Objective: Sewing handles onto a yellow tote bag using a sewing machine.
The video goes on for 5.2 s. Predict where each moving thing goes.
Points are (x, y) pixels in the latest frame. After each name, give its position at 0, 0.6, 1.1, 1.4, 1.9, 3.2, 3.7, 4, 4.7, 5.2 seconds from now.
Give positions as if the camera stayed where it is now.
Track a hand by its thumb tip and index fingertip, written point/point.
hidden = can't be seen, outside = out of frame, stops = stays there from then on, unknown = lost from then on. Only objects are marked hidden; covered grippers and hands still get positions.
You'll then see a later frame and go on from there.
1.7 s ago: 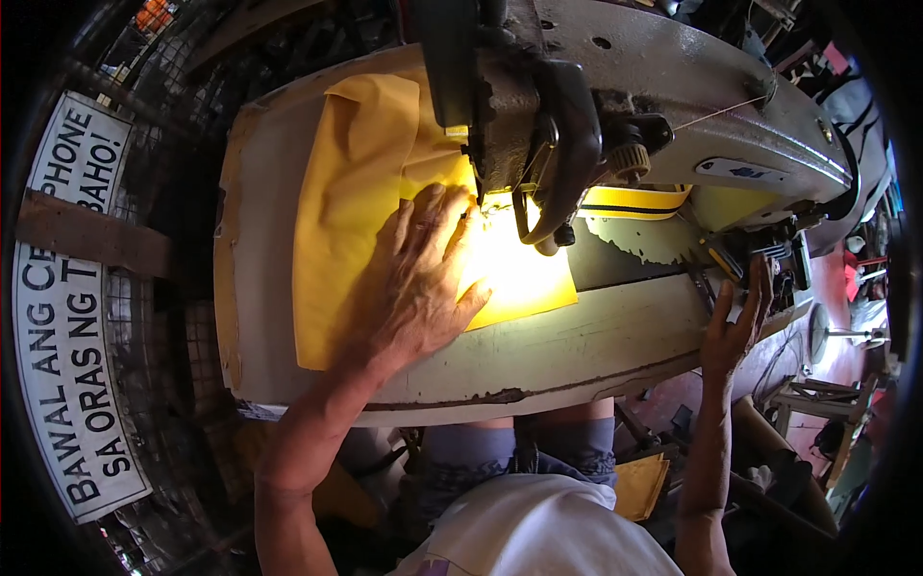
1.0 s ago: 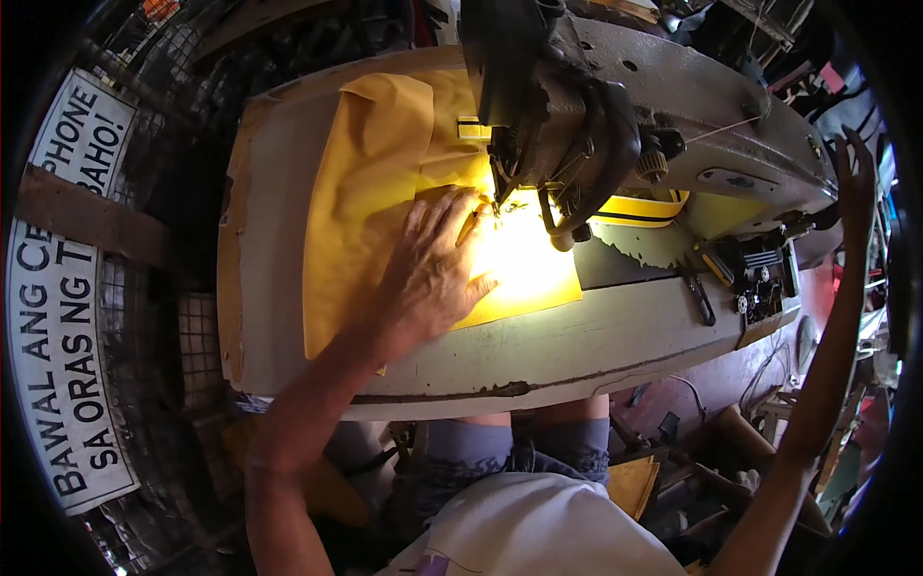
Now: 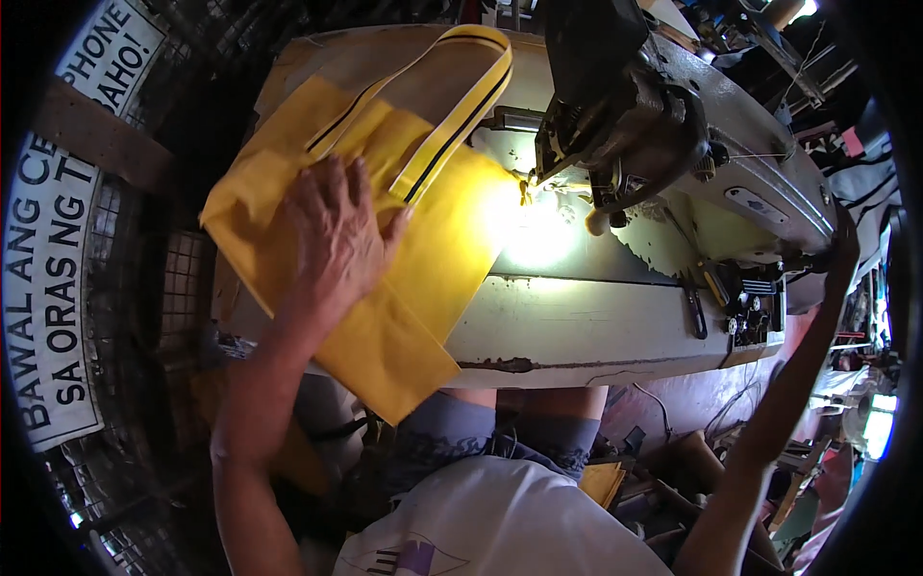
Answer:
yellow tote bag panel with striped handle: (368, 245) (373, 268) (396, 282) (393, 282) (384, 293) (331, 231) (319, 233) (282, 230) (234, 254) (399, 287)
thread snips: (695, 308) (713, 330) (566, 323) (508, 268) (470, 255) (502, 281) (444, 237) (410, 244) (326, 221) (640, 294)
sewing machine handwheel: (832, 238) (861, 297) stops
left hand: (405, 212)/(359, 157) (456, 226)/(458, 224) (495, 217)/(490, 211) (497, 223)/(494, 219) (421, 217)/(429, 205) (343, 247)/(351, 231) (311, 250)/(318, 224) (239, 286)/(241, 243) (193, 281)/(187, 240) (480, 276)/(472, 206)
right hand: (833, 231)/(833, 214) (705, 329)/(715, 308) (580, 312)/(576, 290) (503, 270)/(521, 256) (467, 253)/(490, 241) (474, 275)/(493, 254) (424, 236)/(444, 229) (386, 252)/(409, 232) (308, 222)/(332, 210) (627, 305)/(643, 280)

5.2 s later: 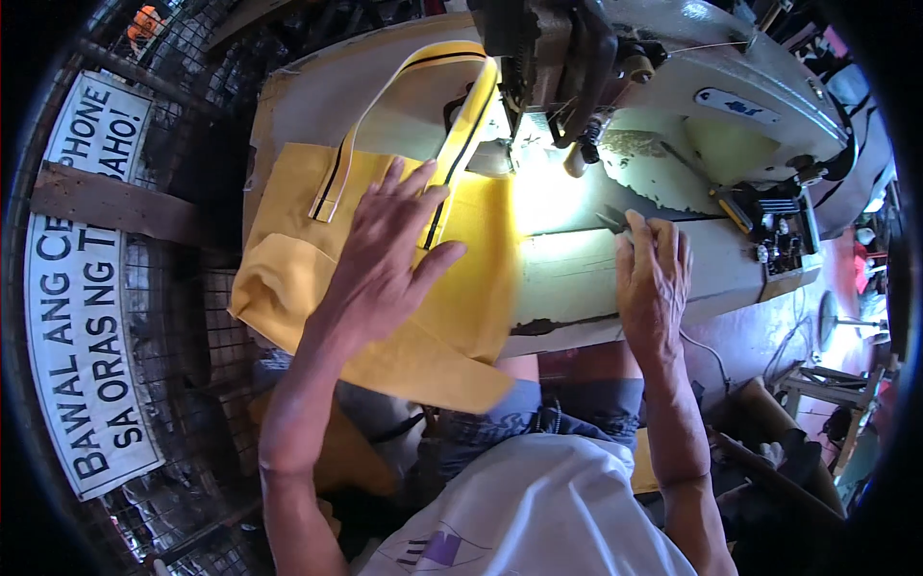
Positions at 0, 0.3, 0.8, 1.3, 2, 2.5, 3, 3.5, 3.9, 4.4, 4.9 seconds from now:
yellow tote bag panel with striped handle: (397, 281) (397, 289) (409, 282) (442, 285) (462, 292) (460, 253) (457, 247) (426, 234) stops
thread snips: (623, 226) (659, 234) (659, 234) (659, 234) (659, 234) (682, 225) (693, 221) stops
yellow fabric pocket piece: hidden hidden hidden hidden hidden hidden hidden (654, 454) (638, 452) (677, 457) (555, 275)
left hand: (464, 250)/(444, 189) (484, 262)/(459, 199) (518, 229)/(514, 186) (481, 160)/(487, 103) (469, 464)/(457, 437) (422, 211)/(389, 158) (410, 224)/(384, 170) (357, 190)/(339, 154) (339, 187)/(331, 156) (458, 325)/(470, 283) (487, 352)/(483, 305)
right hand: (626, 246)/(634, 217) (568, 280)/(575, 243) (522, 305)/(523, 267) (540, 271)/(541, 232) (563, 216)/(568, 187) (547, 183)/(538, 161) (686, 234)/(688, 211) (744, 413)/(745, 408) (655, 460)/(669, 455) (675, 460)/(687, 454) (653, 304)/(676, 261)

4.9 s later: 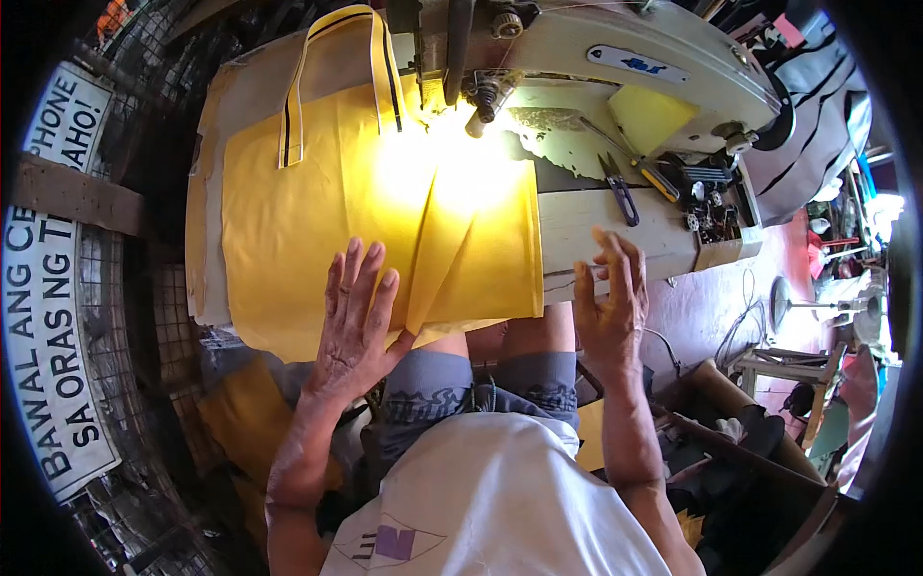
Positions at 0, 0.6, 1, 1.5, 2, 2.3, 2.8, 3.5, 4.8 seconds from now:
yellow fabric pocket piece: (473, 242) (459, 223) (460, 202) (458, 206) (455, 203) (455, 208) (460, 205) (456, 203) (506, 206)
left hand: (413, 325)/(398, 268) (397, 280)/(399, 267) (399, 219)/(386, 203) (391, 228)/(387, 198) (400, 233)/(396, 208) (396, 235)/(395, 208) (417, 228)/(424, 204) (509, 312)/(469, 207) (440, 308)/(372, 211)
right hand: (577, 270)/(597, 226) (556, 272)/(542, 250) (539, 218)/(551, 174) (531, 222)/(535, 193) (539, 223)/(539, 191) (542, 226)/(542, 194) (535, 217)/(539, 188) (529, 220)/(509, 181) (592, 239)/(605, 224)

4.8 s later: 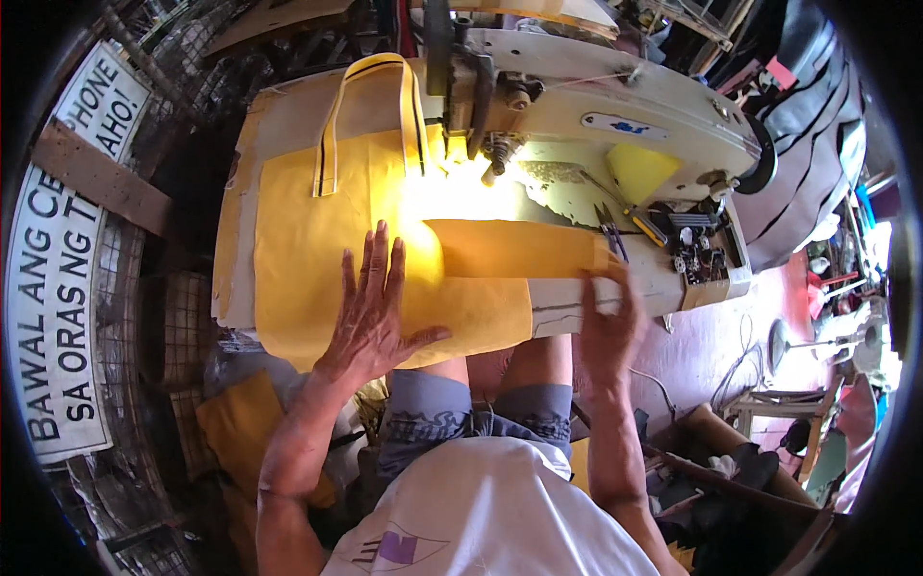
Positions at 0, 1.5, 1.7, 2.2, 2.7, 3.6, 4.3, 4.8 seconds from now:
yellow fabric pocket piece: (512, 248) (473, 241) (472, 246) (469, 249) (464, 244) (477, 258) stops
left hand: (447, 334)/(395, 243) (399, 304)/(397, 297) (408, 295)/(404, 292) (401, 295)/(389, 290) (389, 297)/(372, 277) (467, 369)/(451, 307) (477, 371)/(482, 321) (462, 372)/(490, 323)
right hand: (586, 280)/(597, 267) (486, 338)/(467, 305) (483, 341)/(464, 313) (487, 340)/(444, 306) (467, 335)/(417, 296) (531, 332)/(529, 316) (528, 329)/(533, 318) (530, 339)/(530, 321)

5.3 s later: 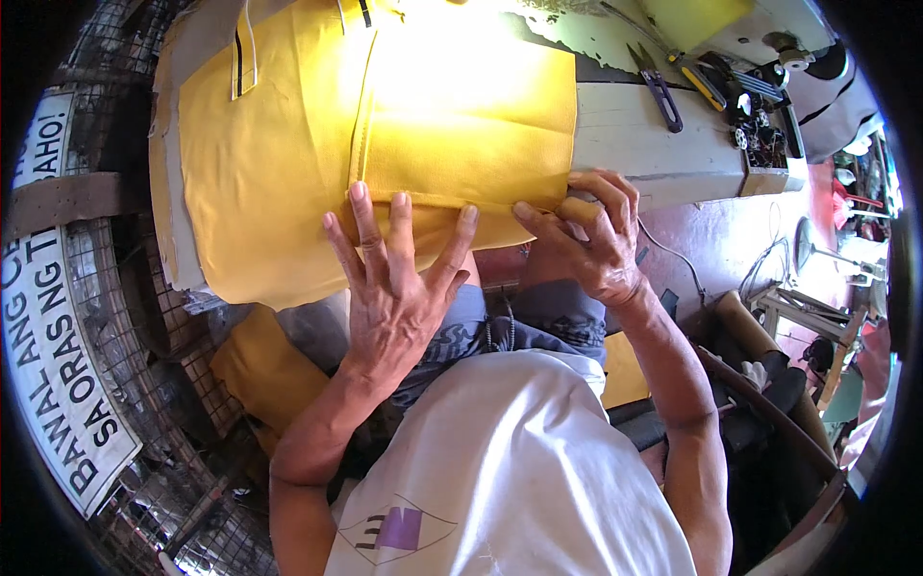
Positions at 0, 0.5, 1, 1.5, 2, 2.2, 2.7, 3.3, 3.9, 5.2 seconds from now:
yellow fabric pocket piece: (464, 122) (466, 117) (438, 129) (343, 137) (335, 152) (338, 150) (334, 144) (336, 149) (328, 153) (326, 155)
left hand: (460, 268)/(480, 210) (441, 237)/(423, 186) (327, 203)/(323, 184) (382, 47)/(387, 35) (393, 48)/(387, 48) (397, 47)/(392, 51) (378, 40)/(368, 42) (387, 42)/(386, 40) (383, 57)/(380, 48) (415, 112)/(388, 60)
right hand: (542, 246)/(519, 210) (545, 246)/(526, 201) (543, 257)/(516, 204) (426, 173)/(419, 154) (444, 184)/(438, 149) (445, 186)/(443, 150) (430, 188)/(425, 150) (437, 188)/(428, 148) (428, 206)/(416, 164) (455, 218)/(438, 186)

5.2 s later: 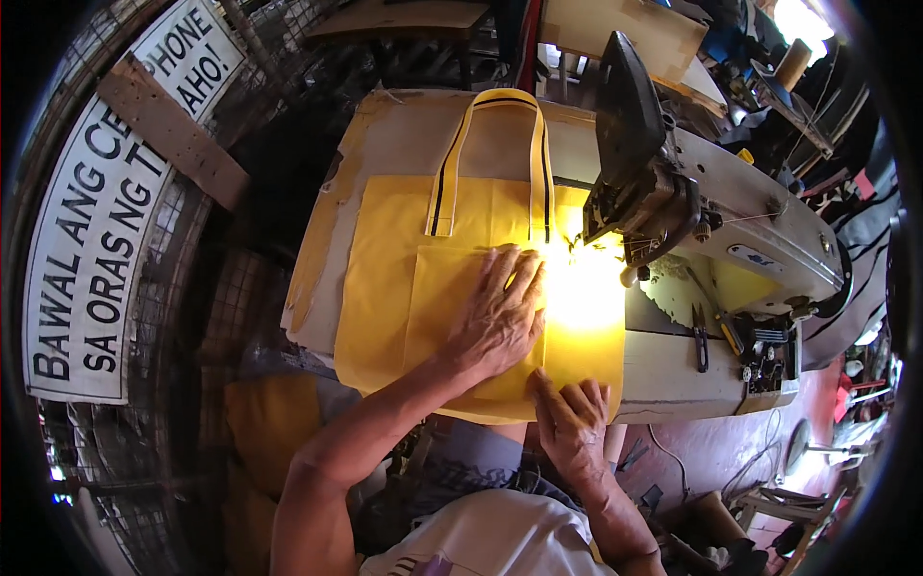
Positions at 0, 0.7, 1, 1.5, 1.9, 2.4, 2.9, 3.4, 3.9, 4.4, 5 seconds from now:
yellow tote bag panel with striped handle: (479, 295) (489, 301) (490, 306) (504, 309) (498, 316) (507, 315) stops
yellow fabric pocket piece: (473, 314) (474, 320) (476, 330) (496, 332) (496, 344) (499, 339) (499, 336) (500, 334) (497, 330) (500, 326) (503, 319)
left hand: (547, 314)/(543, 266) (531, 305)/(538, 259) (530, 326)/(536, 277) (550, 333)/(557, 285) (552, 343)/(557, 293) (555, 335)/(558, 286) (555, 325)/(558, 271) (555, 321)/(559, 261) (550, 318)/(557, 264) stops
right hand: (543, 397)/(544, 373) (553, 340)/(552, 307) (553, 353)/(554, 314) (583, 309)/(591, 289) (580, 283)/(585, 280) (601, 298)/(600, 290) (600, 280)/(591, 260) (601, 281)/(600, 271) (597, 278)/(583, 254) (605, 295)/(605, 286) (742, 345)/(768, 327)

